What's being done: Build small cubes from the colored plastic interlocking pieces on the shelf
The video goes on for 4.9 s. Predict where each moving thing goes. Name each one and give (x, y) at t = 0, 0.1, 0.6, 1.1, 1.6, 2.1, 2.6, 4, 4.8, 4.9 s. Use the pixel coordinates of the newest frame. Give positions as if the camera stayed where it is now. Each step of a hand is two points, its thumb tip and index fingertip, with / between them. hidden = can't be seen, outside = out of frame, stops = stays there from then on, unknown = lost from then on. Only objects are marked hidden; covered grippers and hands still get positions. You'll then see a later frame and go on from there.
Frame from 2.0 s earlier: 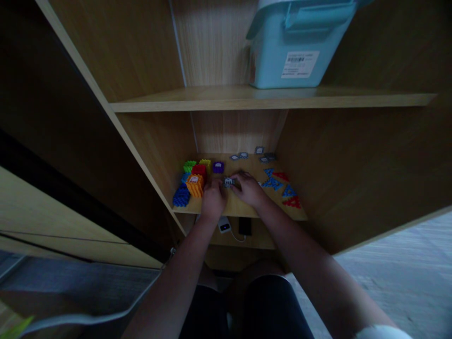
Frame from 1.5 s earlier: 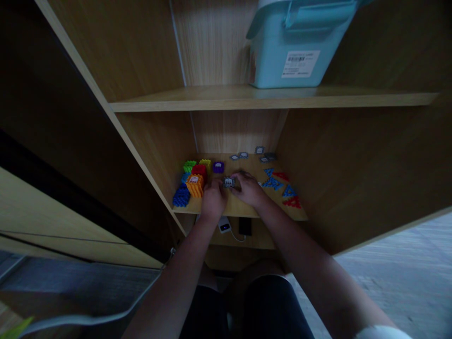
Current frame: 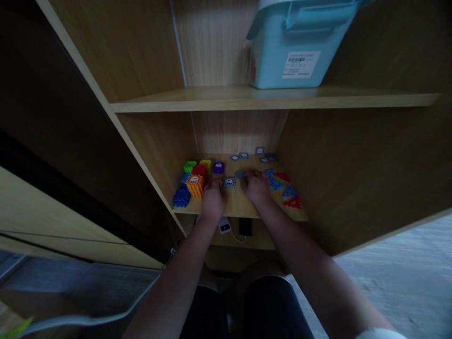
gray square interlocking tile: (239, 174) (239, 174) (242, 175) (231, 179) (230, 180) (230, 177) (231, 177) (229, 178) stops
right hand: (244, 180)/(244, 178) (242, 180)/(244, 178) (243, 179)/(246, 177) (233, 186)/(234, 177) (233, 185)/(233, 177) (231, 186)/(234, 174) (232, 187)/(229, 172) (233, 184)/(232, 182) stops

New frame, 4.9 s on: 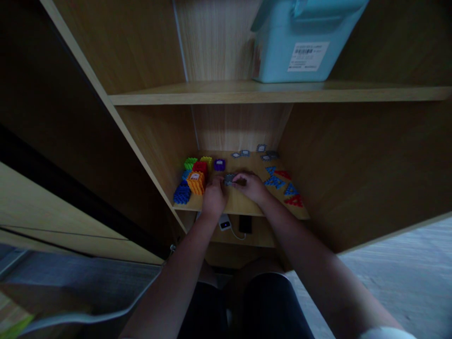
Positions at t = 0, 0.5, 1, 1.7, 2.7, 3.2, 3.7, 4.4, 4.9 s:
gray square interlocking tile: (229, 178) (229, 178) (230, 179) (235, 171) stops
left hand: (222, 185)/(225, 180) (222, 185)/(225, 180) (221, 186)/(224, 180) (222, 191)/(229, 183) (222, 191)/(232, 184) (220, 191)/(230, 184) (226, 188)/(233, 189) (224, 192)/(230, 185) (222, 189)/(227, 183)
right hand: (233, 184)/(233, 183) (233, 185)/(233, 179) (233, 185)/(234, 178) (237, 176)/(242, 171) stops

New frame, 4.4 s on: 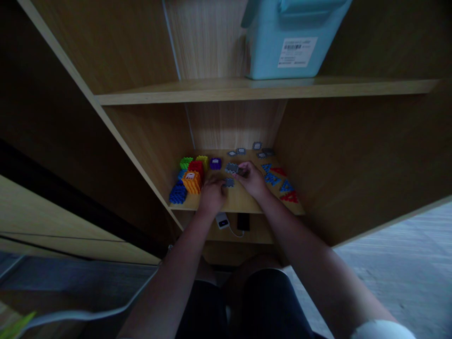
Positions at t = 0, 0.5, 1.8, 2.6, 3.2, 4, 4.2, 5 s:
gray square interlocking tile: (232, 169) (231, 170) (229, 179) stops
right hand: (234, 174)/(240, 168) (233, 174)/(238, 169) (232, 187)/(234, 178) stops

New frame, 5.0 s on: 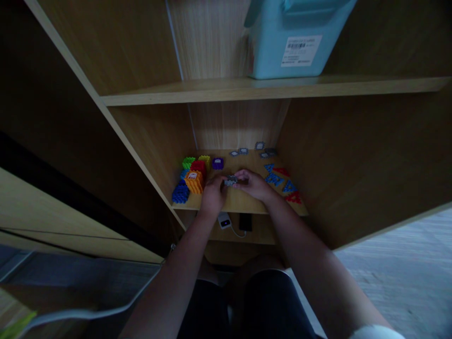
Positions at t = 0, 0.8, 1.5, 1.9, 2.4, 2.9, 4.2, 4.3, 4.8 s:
left hand: (225, 186)/(229, 181) (225, 184)/(227, 178) (225, 183)/(227, 175) (234, 186)/(227, 174) (232, 186)/(229, 176) (234, 188)/(231, 179) (234, 190)/(227, 177) stops
right hand: (233, 186)/(235, 178) (234, 184)/(233, 180) (231, 187)/(234, 182) (232, 189)/(235, 185) (231, 192)/(234, 189) (234, 184)/(233, 183) stops

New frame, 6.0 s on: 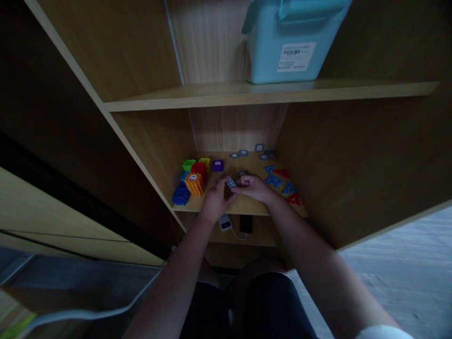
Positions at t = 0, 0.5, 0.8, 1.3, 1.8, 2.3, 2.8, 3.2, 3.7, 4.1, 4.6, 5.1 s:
left hand: (234, 193)/(231, 176) (222, 189)/(226, 176) (222, 190)/(225, 178) (218, 191)/(220, 180) (217, 190)/(220, 183) (221, 191)/(223, 182) stops
right hand: (232, 191)/(247, 186) (232, 191)/(242, 187) (232, 191)/(239, 184) (232, 192)/(237, 183) stops

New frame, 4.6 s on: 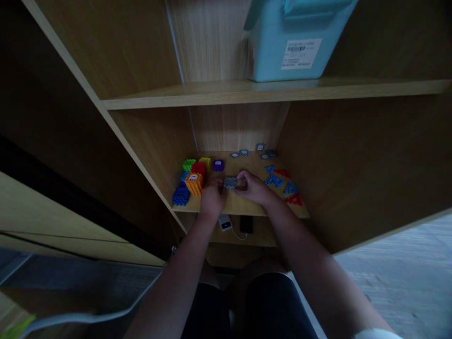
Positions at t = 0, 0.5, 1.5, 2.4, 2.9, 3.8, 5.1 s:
gray square frame tile with white center: hidden hidden hidden hidden (243, 174) (242, 175) (230, 173)
right hand: (236, 190)/(238, 180) (238, 188)/(238, 180) (240, 189)/(238, 180) (239, 189)/(237, 181) (250, 177)/(247, 174) (244, 179)/(243, 178) (235, 183)/(240, 179)

